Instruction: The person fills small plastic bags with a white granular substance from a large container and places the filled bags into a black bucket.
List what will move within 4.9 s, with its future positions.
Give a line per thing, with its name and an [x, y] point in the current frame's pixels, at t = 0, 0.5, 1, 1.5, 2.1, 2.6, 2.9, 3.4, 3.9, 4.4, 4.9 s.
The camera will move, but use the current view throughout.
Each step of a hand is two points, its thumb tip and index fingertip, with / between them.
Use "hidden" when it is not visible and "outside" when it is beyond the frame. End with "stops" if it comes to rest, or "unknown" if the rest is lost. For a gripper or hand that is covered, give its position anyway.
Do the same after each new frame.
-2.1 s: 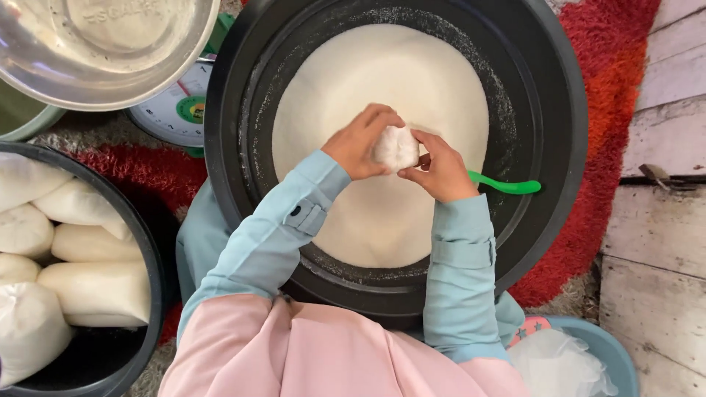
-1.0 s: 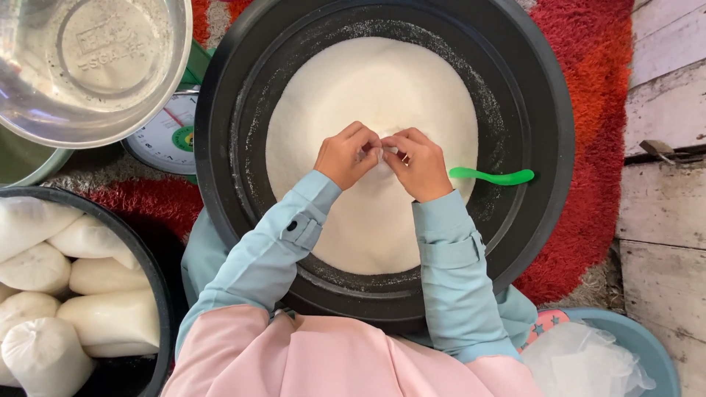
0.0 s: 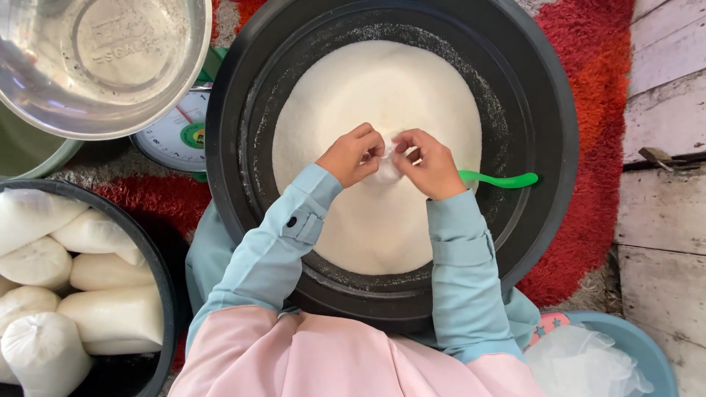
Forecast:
small clear plastic bag: [387, 165] [391, 165] [395, 164] [397, 170] [398, 165] [401, 160] [400, 161] [397, 164] [398, 165] [399, 158] [399, 157]
left hand: [375, 157]/[376, 153] [385, 158]/[382, 151] [379, 162]/[394, 152] [381, 163]/[383, 159] [395, 157]/[392, 153] [389, 152]/[387, 154] [398, 178]/[396, 151] [391, 171]/[399, 143] [391, 152]/[397, 142] [401, 141]/[399, 140] [408, 183]/[406, 124]
right hand: [399, 156]/[397, 148] [398, 149]/[399, 144] [399, 167]/[406, 156] [408, 170]/[411, 168] [410, 160]/[412, 154] [425, 141]/[424, 137] [403, 169]/[406, 138] [428, 158]/[415, 154] [415, 155]/[415, 151] [427, 152]/[441, 127] [414, 145]/[418, 144]

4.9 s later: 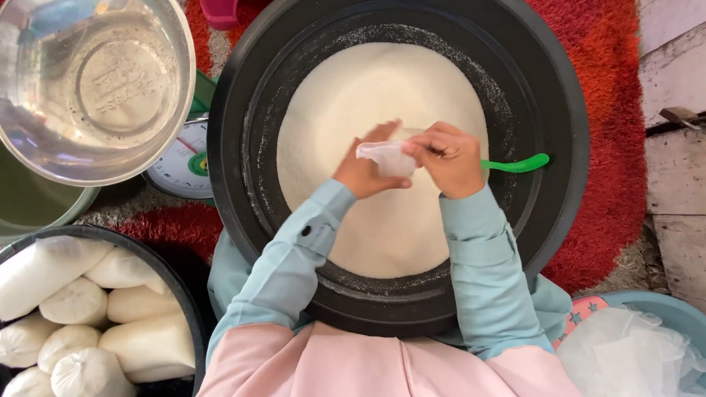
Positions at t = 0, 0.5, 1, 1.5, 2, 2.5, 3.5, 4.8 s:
small clear plastic bag: [392, 159] [365, 152] [362, 132] [410, 133] [420, 124] [453, 119] [447, 122] [464, 112]
left hand: [407, 183]/[396, 125] [340, 109]/[367, 124] [283, 113]/[315, 128] [328, 122]/[353, 146] [346, 121]/[372, 136] [369, 132]/[394, 123] [370, 124]/[381, 119] [362, 119]/[374, 116]
right hand: [403, 145]/[407, 144] [388, 147]/[392, 118] [420, 121]/[439, 104] [461, 107]/[455, 98] [468, 98]/[435, 103] [509, 92]/[479, 93] [496, 92]/[498, 95] [512, 95]/[530, 96]

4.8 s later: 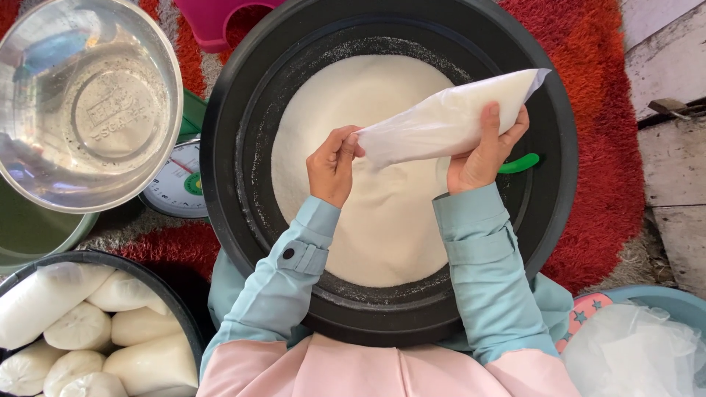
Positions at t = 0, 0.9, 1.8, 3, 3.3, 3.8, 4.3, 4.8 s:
left hand: [351, 134]/[363, 130] [348, 135]/[361, 131] [365, 146]/[367, 128] [362, 148]/[365, 131] stops
right hand: [496, 102]/[515, 102] [497, 105]/[516, 103] [510, 107]/[520, 99] [523, 110]/[520, 102] [526, 112]/[520, 102] [524, 113]/[520, 104] [515, 114]/[514, 103] [502, 116]/[494, 116]

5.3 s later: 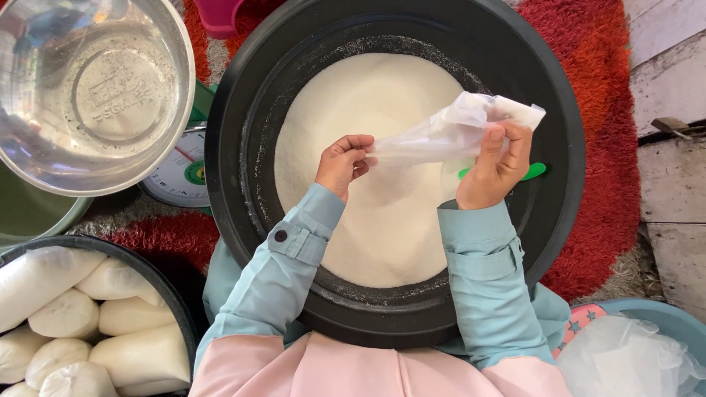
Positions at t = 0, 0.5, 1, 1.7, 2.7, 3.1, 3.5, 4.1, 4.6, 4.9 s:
small clear plastic bag: [455, 131] [445, 134] [433, 138] [400, 145] [392, 156] [435, 126] [432, 134] [430, 122] [415, 135] [440, 111]
left hand: [362, 155]/[370, 140] [360, 158]/[370, 143] [368, 153]/[370, 139] [363, 134]/[369, 130] [363, 135]/[367, 125] [360, 132]/[343, 127] [344, 131]/[352, 137] [351, 131]/[362, 123] [342, 131]/[354, 125] [351, 138]/[360, 132]
right hand: [499, 120]/[486, 127] [476, 131]/[467, 136] [453, 139]/[448, 141] [440, 150]/[446, 110] [404, 150]/[419, 139] [489, 114]/[478, 125] [513, 110]/[499, 126] [475, 139]/[490, 99] [455, 153]/[483, 109] [495, 120]/[531, 89]

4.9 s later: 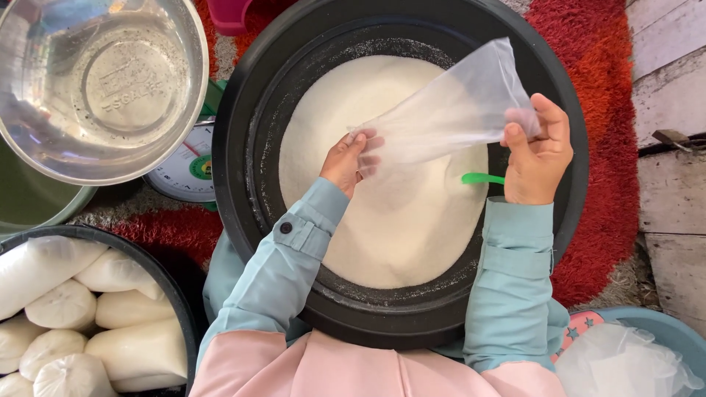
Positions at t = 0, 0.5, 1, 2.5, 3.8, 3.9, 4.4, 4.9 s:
small clear plastic bag: [450, 112] [452, 158] [451, 133] [458, 136] [454, 123] [460, 122] [472, 125] [473, 125]
left hand: [358, 136]/[368, 131] [372, 152]/[370, 142] [370, 143]/[376, 141] [389, 159]/[378, 124] [374, 132]/[385, 139] [364, 127]/[385, 132] [378, 139]/[377, 120] [371, 131]/[373, 121]
right hand: [506, 124]/[543, 95] [483, 128]/[487, 110] [494, 127]/[495, 116] [494, 123]/[496, 108] [506, 118]/[516, 107] [507, 118]/[519, 110] [506, 127]/[512, 115] [502, 126]/[519, 112]

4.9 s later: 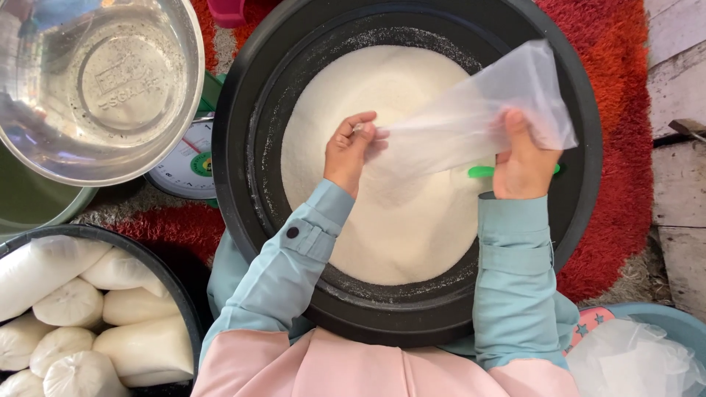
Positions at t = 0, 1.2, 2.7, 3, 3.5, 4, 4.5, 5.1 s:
small clear plastic bag: [477, 119] [463, 124] [470, 120] [459, 125] [490, 113] [465, 143] [448, 169] [452, 161]
left hand: [372, 126]/[373, 116] [380, 134]/[379, 114] [389, 144]/[383, 109] [382, 148]/[387, 115] [371, 123]/[373, 118] [411, 156]/[394, 121] [383, 134]/[388, 129] [384, 139]/[390, 125]
right hand: [507, 120]/[525, 105] [533, 114]/[521, 97] [553, 115]/[561, 89] [526, 140]/[516, 97] [536, 124]/[541, 90] [548, 139]/[553, 90] [486, 148]/[469, 120] [540, 120]/[510, 102]

